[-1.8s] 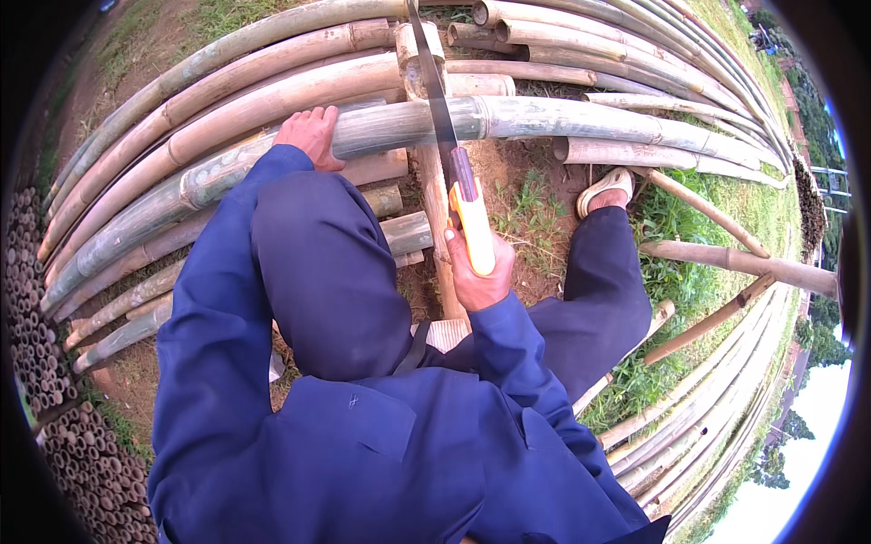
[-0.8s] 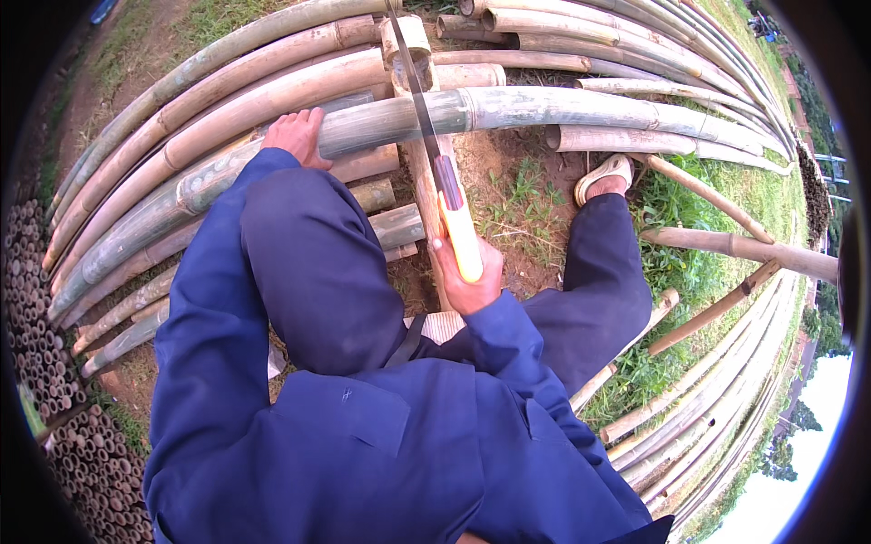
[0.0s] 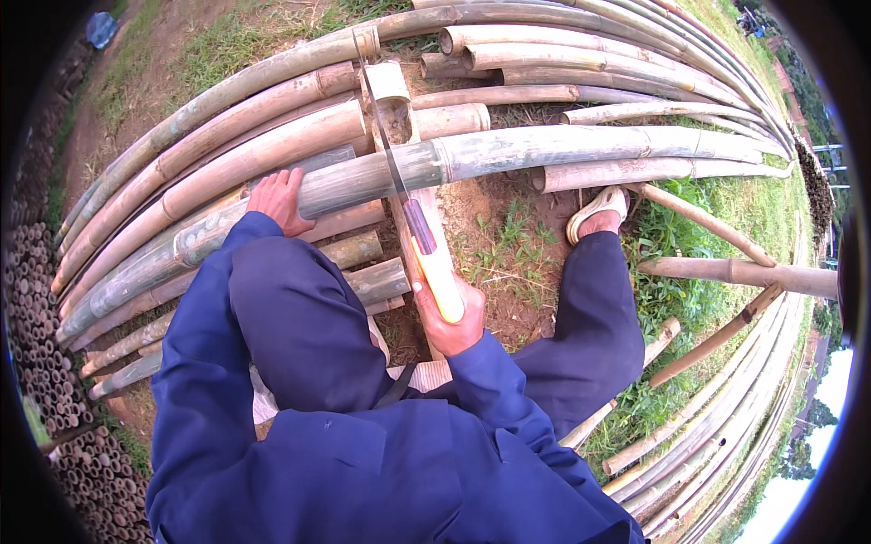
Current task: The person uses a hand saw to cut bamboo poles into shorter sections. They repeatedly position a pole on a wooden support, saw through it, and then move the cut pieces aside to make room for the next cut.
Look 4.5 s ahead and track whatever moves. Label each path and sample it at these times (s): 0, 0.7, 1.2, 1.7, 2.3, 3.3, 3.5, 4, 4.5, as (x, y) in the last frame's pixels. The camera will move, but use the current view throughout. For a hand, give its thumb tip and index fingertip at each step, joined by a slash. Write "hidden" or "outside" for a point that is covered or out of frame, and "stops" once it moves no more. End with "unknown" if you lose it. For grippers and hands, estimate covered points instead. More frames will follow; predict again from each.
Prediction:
hand saw with orange handle: (406, 197) (472, 182) (488, 279) (484, 254) (473, 187) (467, 203) (489, 299) (484, 278) (481, 248)
long grey-green bamboo pole: (367, 177) (409, 171) stops
left hand: (309, 218)/(300, 173) (358, 202)/(353, 161) (357, 204)/(350, 165) (360, 203)/(352, 162) (363, 202)/(353, 163) (355, 208)/(347, 167) (359, 198)/(352, 157) stops
right hand: (419, 286)/(422, 272) (481, 272)/(486, 257) (493, 379)/(500, 353) (492, 357)/(497, 336) (477, 273)/(480, 276) (471, 286)/(474, 288) (493, 391)/(496, 379) (488, 374)/(496, 349) (492, 350)/(494, 345)

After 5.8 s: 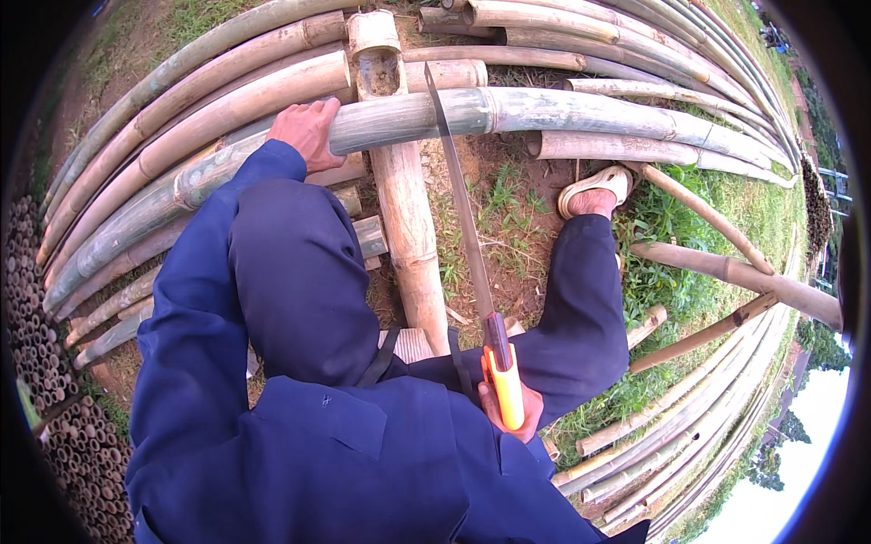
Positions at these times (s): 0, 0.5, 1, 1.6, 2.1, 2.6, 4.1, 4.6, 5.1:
hand saw with orange handle: (476, 272) (469, 247) (471, 229) (467, 252) (472, 255) (470, 246) (478, 281) (467, 269) (476, 285)
right hand: (485, 382)/(493, 358) (472, 356)/(482, 331) (476, 340)/(481, 322) (472, 359)/(480, 342) (473, 369)/(482, 345) (475, 355)/(485, 325) (473, 360)/(482, 343) (461, 356)/(468, 339) (474, 388)/(484, 374)

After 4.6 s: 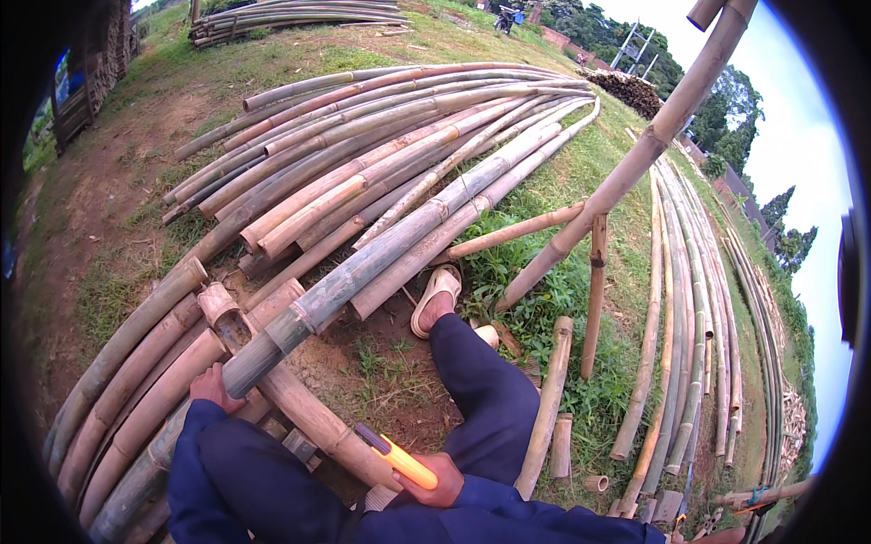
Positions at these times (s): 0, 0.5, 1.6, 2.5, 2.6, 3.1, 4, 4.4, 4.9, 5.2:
hand saw with orange handle: (354, 423) (362, 428) (341, 378) (539, 358) (546, 362) hidden hidden hidden hidden hidden
long grey-green bamboo pole: (265, 351) (263, 348) (262, 344) (262, 344) (262, 344) (262, 344) (259, 364) (268, 350) (275, 369) (253, 400)
left hand: (244, 402)/(218, 371) (241, 398)/(218, 370) (232, 336)/(223, 327) (143, 401)/(136, 388) (141, 441)/(135, 432) (184, 480)/(185, 484) (154, 501)/(173, 487) (144, 474)/(162, 478) (150, 496)/(158, 493) (156, 501)/(166, 497)
right hand: (395, 478)/(393, 465) (417, 491)/(414, 478) (395, 449)/(389, 429) (559, 429)/(563, 413) (564, 422)/(568, 410) (514, 381)/(518, 373) (256, 375)/(230, 338) (234, 420)/(200, 392) (239, 442)/(210, 412) (219, 344)/(234, 334)

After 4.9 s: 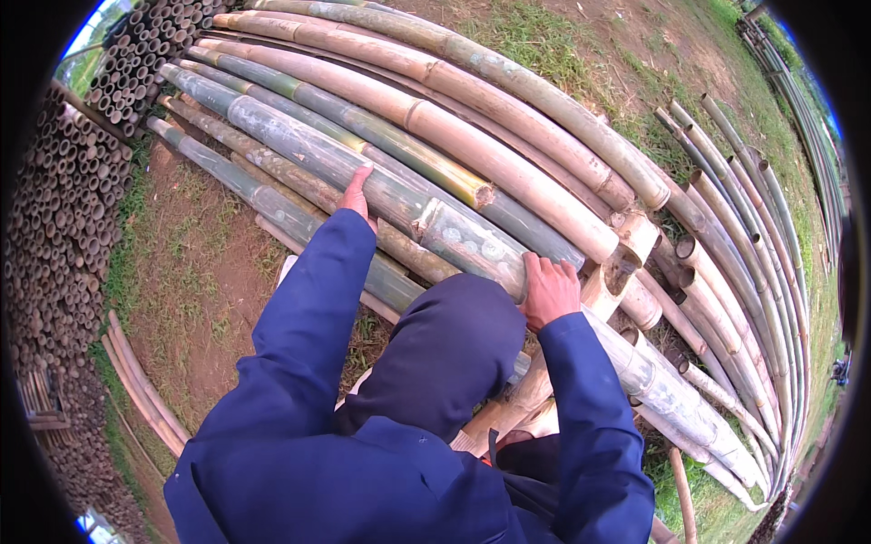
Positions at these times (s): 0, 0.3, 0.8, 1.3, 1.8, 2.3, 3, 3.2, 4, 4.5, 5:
long grey-green bamboo pole: (592, 333) (562, 320) (558, 311) (580, 322) stops
green and yellow bamboo section: (395, 141) (395, 141) (416, 155) (419, 99) (448, 155) (510, 95) (532, 28) stops
thick tan bamboo section: (429, 120) (429, 120) (429, 120) (429, 120) (429, 120) (429, 120) (429, 120) (448, 136) (458, 176) (537, 98) (606, 115)
thin green bamboo section: (367, 152) (367, 152) (367, 152) (367, 152) (367, 152) (367, 152) (367, 152) (367, 152) (367, 152) (367, 152) (425, 189)
left hand: (367, 165)/(371, 168) (362, 173)/(368, 177) (371, 174)/(370, 180) (367, 127)/(337, 135) (403, 119)/(412, 125) (467, 56)/(466, 66) (402, 179)/(399, 162) (411, 167)/(403, 147) (416, 131)/(432, 138) (473, 64)/(470, 67) (425, 183)/(411, 171)
right hand: (504, 302)/(530, 261) (595, 247)/(605, 259) (575, 254)/(584, 256) (642, 230)/(661, 243) (655, 340)/(672, 340) (697, 321)/(709, 328) (628, 203)/(639, 185) (573, 256)/(593, 215) (614, 345)/(644, 303) (671, 258)/(692, 217) (555, 251)/(570, 257)

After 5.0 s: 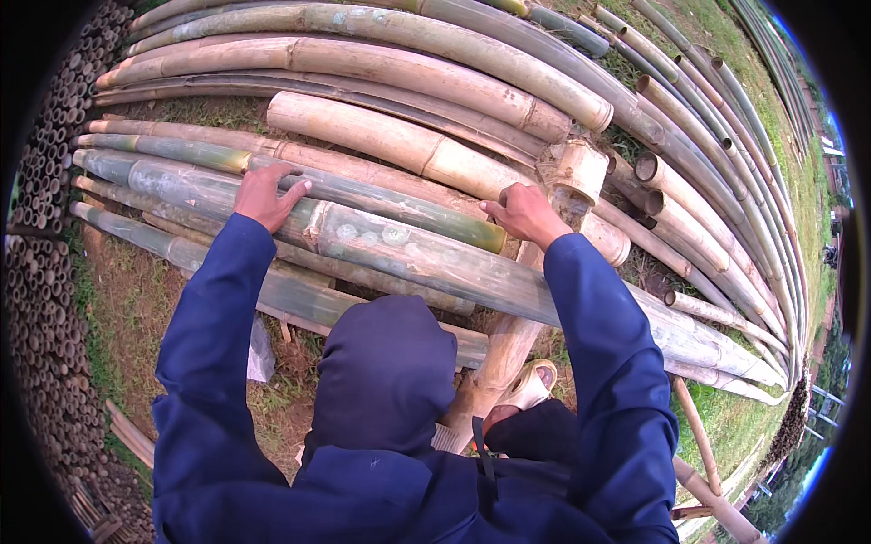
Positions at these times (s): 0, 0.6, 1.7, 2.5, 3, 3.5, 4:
thin green bamboo section: (320, 184) (252, 155) (435, 10) outside stops
dirt-stained brown bamboo section: (333, 165) (333, 165) (333, 165) (261, 123) (332, 96) outside outside
left hand: (311, 181)/(297, 171) (265, 122)/(239, 150) (264, 96)/(247, 71) (220, 117)/(228, 143) (284, 70)/(298, 74) (343, 11)/(342, 6) (229, 150)/(207, 131)
right hand: (485, 208)/(506, 208) (501, 222)/(516, 188) (619, 109)/(642, 97) (536, 166)/(538, 169) (718, 271)/(716, 263) (688, 135)/(679, 135) (620, 95)/(620, 89)

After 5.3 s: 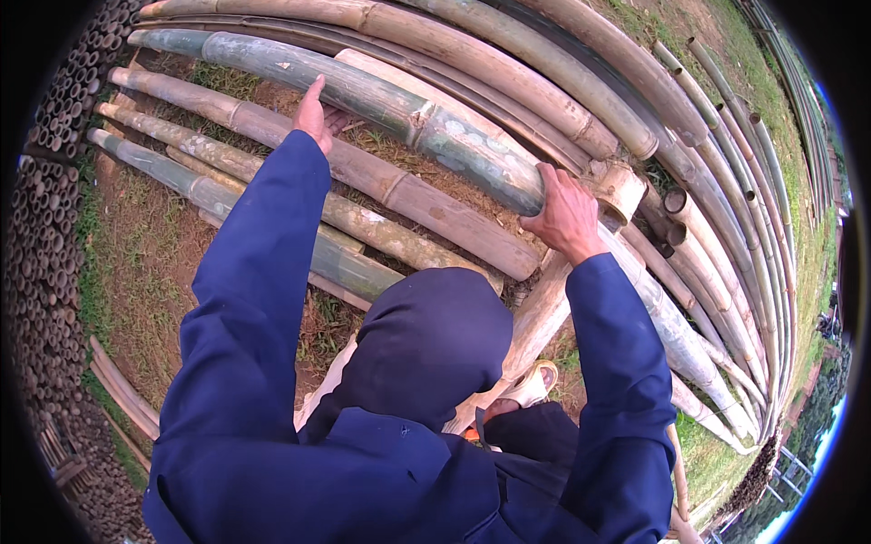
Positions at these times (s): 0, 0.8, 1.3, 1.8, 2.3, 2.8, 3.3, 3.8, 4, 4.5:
hand saw with orange handle: hidden hidden hidden hidden (550, 406) (558, 411) (550, 445) outside (659, 539) (620, 370)
long grey-green bamboo pole: (599, 242) (593, 214) (593, 214) (593, 214) (573, 175) (562, 179) (574, 200) (588, 221) (591, 222) (580, 216)
pinkish-brown bamboo section: (347, 163) (349, 161) (471, 231) stops
left hand: (320, 74)/(329, 87) (322, 156)/(307, 157) (419, 143)/(401, 100) (551, 138)/(542, 126) (551, 117)/(524, 101) (534, 126)/(524, 120) (525, 193)/(531, 149) (526, 221)/(554, 171) (528, 221)/(556, 172) (522, 207)/(540, 168)
right hand: (526, 219)/(541, 167) (504, 255)/(526, 261) (532, 310)/(544, 284) (543, 463)/(551, 456) (460, 434)/(460, 431) (446, 440)/(446, 434) (487, 481)/(491, 475) outside outside (571, 428)/(579, 423)

